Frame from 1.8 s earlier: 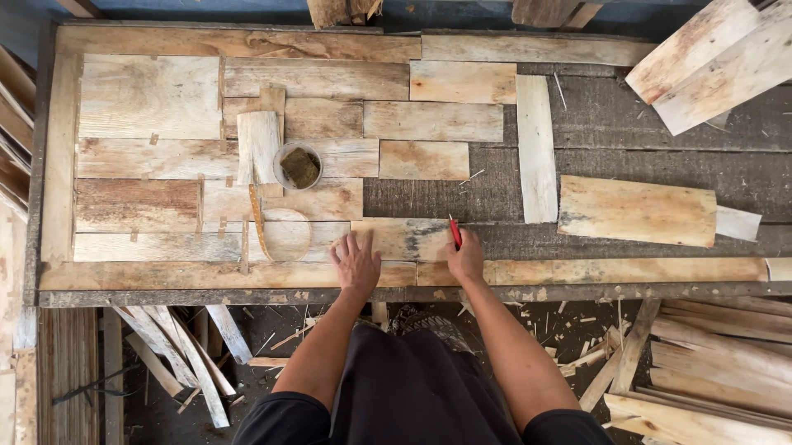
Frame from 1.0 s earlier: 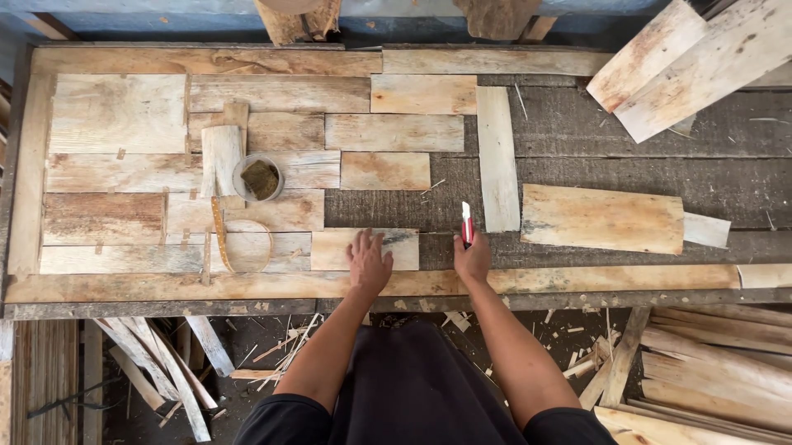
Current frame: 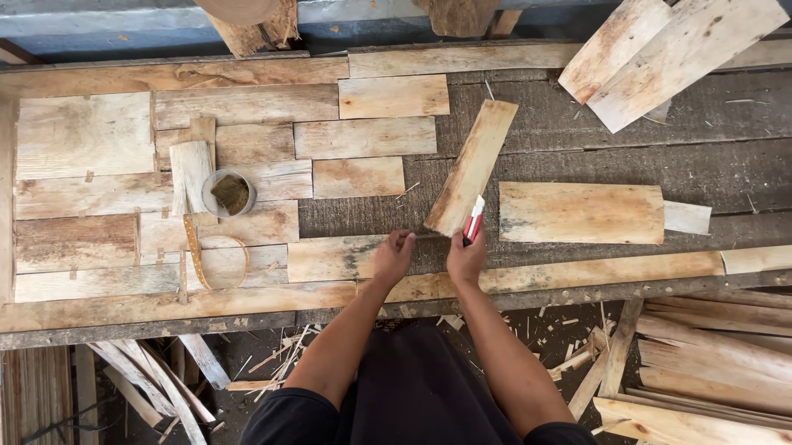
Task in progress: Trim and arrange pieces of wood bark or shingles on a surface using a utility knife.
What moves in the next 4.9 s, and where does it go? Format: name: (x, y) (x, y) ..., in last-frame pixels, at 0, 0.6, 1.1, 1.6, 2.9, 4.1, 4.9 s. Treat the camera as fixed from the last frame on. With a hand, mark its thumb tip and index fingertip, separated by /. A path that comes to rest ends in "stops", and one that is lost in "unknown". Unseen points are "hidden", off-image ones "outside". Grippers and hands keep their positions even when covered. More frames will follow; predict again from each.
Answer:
red utility knife: (474, 222) (454, 249) (448, 248) (462, 226) (459, 196) (449, 204) (395, 224)
long narrow pale veneer strip: (471, 168) (430, 180) (351, 216) (379, 210) (375, 210) (373, 212) (369, 216)
left hand: (413, 236)/(406, 234) (412, 252)/(411, 254) (376, 237)/(376, 244) (357, 247)/(351, 249) (350, 247)/(338, 218) (351, 251)/(341, 220) (347, 256)/(338, 223)
right hand: (457, 230)/(473, 221) (438, 254)/(442, 248) (432, 251)/(438, 239) (447, 230)/(452, 221) (445, 205)/(451, 198) (436, 211)/(447, 205) (392, 235)/(403, 218)

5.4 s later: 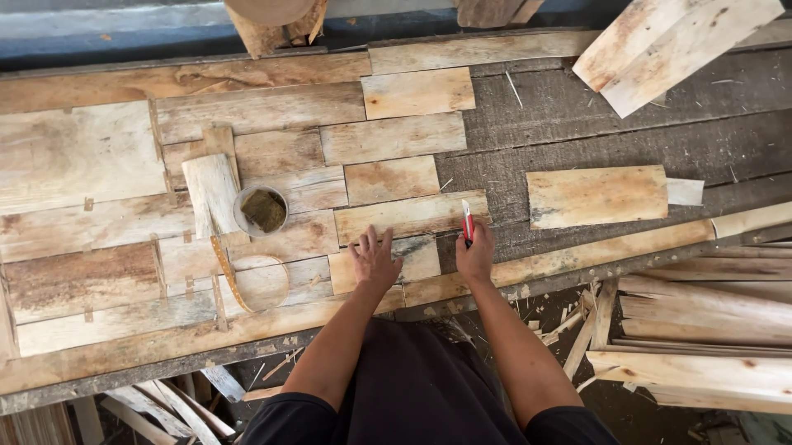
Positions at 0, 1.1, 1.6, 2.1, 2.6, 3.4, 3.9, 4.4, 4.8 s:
red utility knife: (468, 224) (572, 180) (600, 170) (598, 119) (596, 80) (565, 174) (549, 186) (543, 196) (538, 205)
long narrow pale veneer strip: (412, 218) (482, 196) (500, 193) (497, 199) stops
short veneer piece with reddish-brown patch: (627, 36) (627, 36) (627, 36) (627, 36) (621, 24) (546, 146) (491, 183) (484, 181) (476, 193)
left hand: (401, 261)/(387, 227) (491, 209)/(480, 190) (526, 185)/(517, 158) (530, 168)/(518, 143) (531, 165)/(516, 142) (519, 168)/(504, 160) (457, 188)/(454, 182) (493, 206)/(479, 165) (506, 216)/(514, 190)
right hand: (460, 236)/(469, 224) (558, 189)/(557, 185) (590, 179)/(593, 174) (588, 129)/(595, 117) (584, 90)/(586, 80) (556, 185)/(551, 179) (543, 193)/(540, 193) (537, 203)/(539, 193) (537, 216)/(545, 188)

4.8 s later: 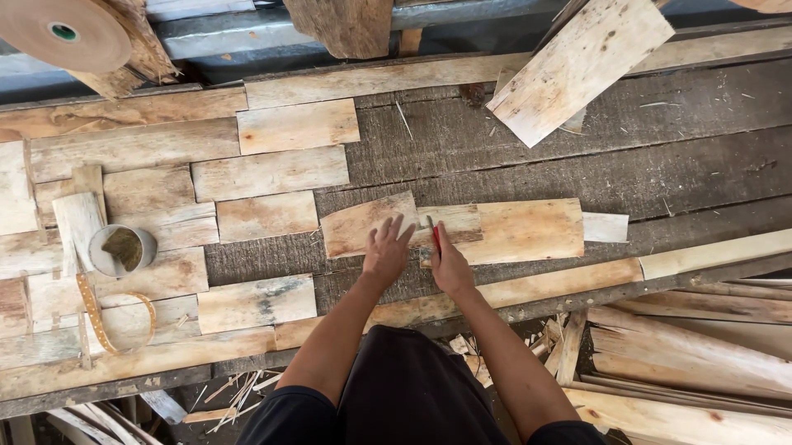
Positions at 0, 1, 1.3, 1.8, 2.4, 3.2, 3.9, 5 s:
red utility knife: (436, 239) (424, 246) (423, 248) (425, 245) (428, 234) (426, 242) (436, 240) (441, 244)
left hand: (404, 249)/(412, 222) (412, 260)/(415, 226) (413, 260)/(414, 226) (413, 257)/(414, 225) (410, 260)/(415, 226) (415, 257)/(415, 226) (410, 255)/(415, 226) (391, 239)/(388, 241)
right hand: (434, 250)/(445, 220) (428, 259)/(432, 224) (428, 261)/(432, 228) (426, 262)/(432, 228) (429, 249)/(436, 219) (424, 259)/(433, 228) (435, 251)/(442, 232) (437, 254)/(439, 252)

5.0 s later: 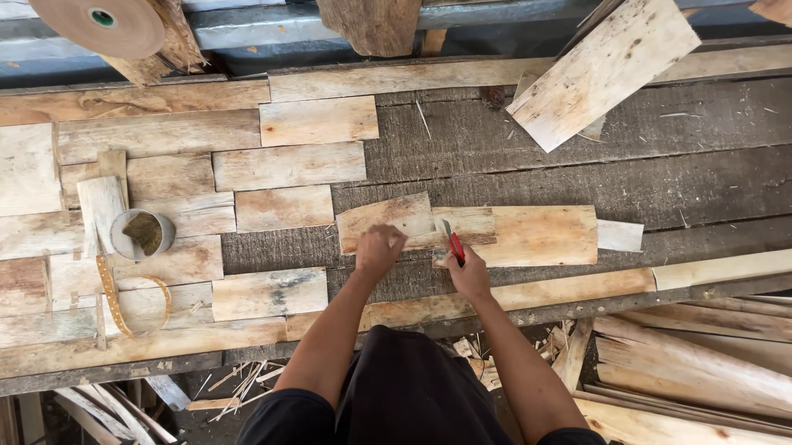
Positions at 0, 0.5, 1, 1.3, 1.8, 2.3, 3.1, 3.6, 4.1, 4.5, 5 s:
red utility knife: (454, 245) (448, 247) (437, 252) (437, 249) (388, 245) (339, 236) (334, 236) (336, 236) stops
short veneer piece with reddish-brown patch: (385, 224) (382, 212) (386, 220) (380, 236) (328, 261) (279, 256) (276, 252) (278, 253) (277, 252) (277, 252) (284, 247)
left hand: (404, 237)/(401, 239) (388, 222)/(390, 211) (378, 224)/(379, 223) (366, 248)/(368, 259) (309, 274)/(304, 284) (242, 286)/(232, 283) (243, 297)/(236, 277) (242, 297)/(230, 276) stops
right hand: (450, 254)/(451, 253) (440, 255)/(442, 257) (422, 258)/(424, 258) (424, 256)/(426, 260) (374, 259)/(379, 258) (326, 250)/(331, 250) (322, 248)/(332, 243) (324, 249)/(333, 245) stops

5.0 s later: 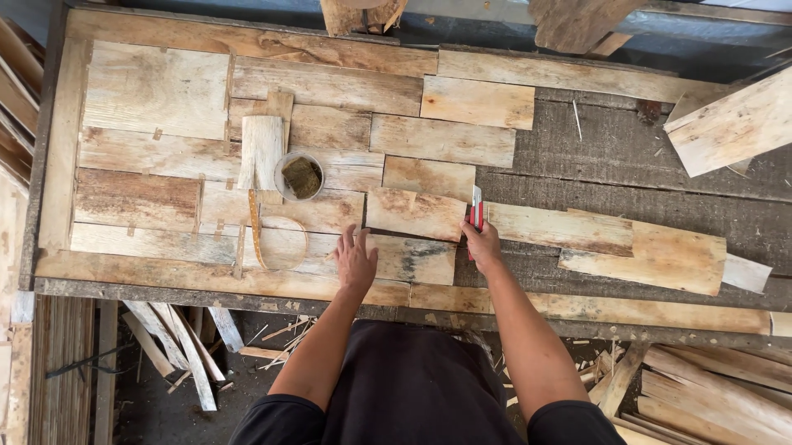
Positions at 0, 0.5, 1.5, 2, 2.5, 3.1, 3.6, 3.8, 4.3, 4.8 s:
red utility knife: (476, 213) (487, 242) (535, 219) (523, 213) (524, 219) (522, 224) (519, 226) (520, 228) (522, 242) (532, 220)
short veneer piece with reddish-brown patch: (416, 214) (442, 200) (477, 205) stops
left hand: (376, 251)/(366, 230) (432, 216)/(434, 206) (492, 233)/(511, 211) (491, 234)/(509, 212) (491, 235)/(509, 211) (495, 234)/(509, 210) (495, 235)/(508, 210) (495, 235)/(508, 209) (492, 234)/(507, 209) (488, 234)/(506, 215)
right hand: (461, 221)/(463, 222) (474, 244)/(470, 244) (529, 229)/(549, 205) (518, 223)/(537, 199) (520, 226)/(535, 203) (518, 234)/(534, 209) (514, 240)/(530, 215) (515, 245)/(531, 217) (516, 262)/(531, 232) (527, 228)/(543, 205)

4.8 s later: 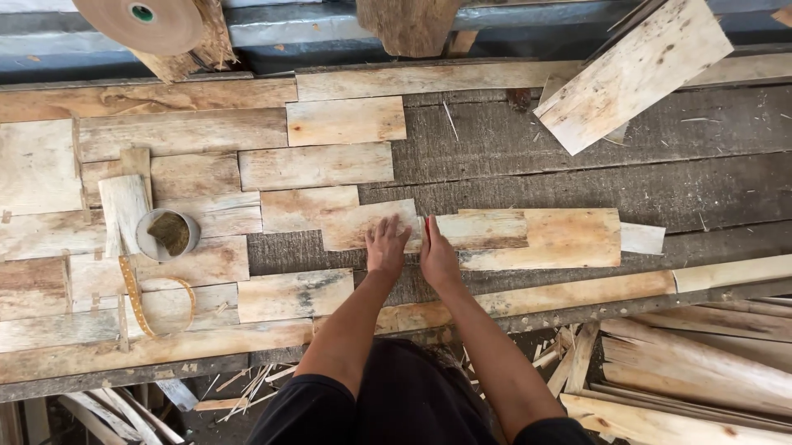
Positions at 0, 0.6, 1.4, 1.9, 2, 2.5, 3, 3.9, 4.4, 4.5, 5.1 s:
red utility knife: (427, 230) (421, 219) (422, 231) (422, 234) (423, 234) (422, 239) (426, 240) (423, 240) (424, 247) (423, 249) (423, 238)
right hand: (424, 239)/(435, 213) (418, 225)/(429, 201) (421, 245)/(431, 220) (423, 248)/(430, 222) (423, 248)/(430, 222) (423, 258)/(430, 229) (428, 259)/(434, 231) (422, 262)/(428, 232) (421, 269)/(430, 239) (421, 273)/(430, 242) (424, 255)/(431, 229)

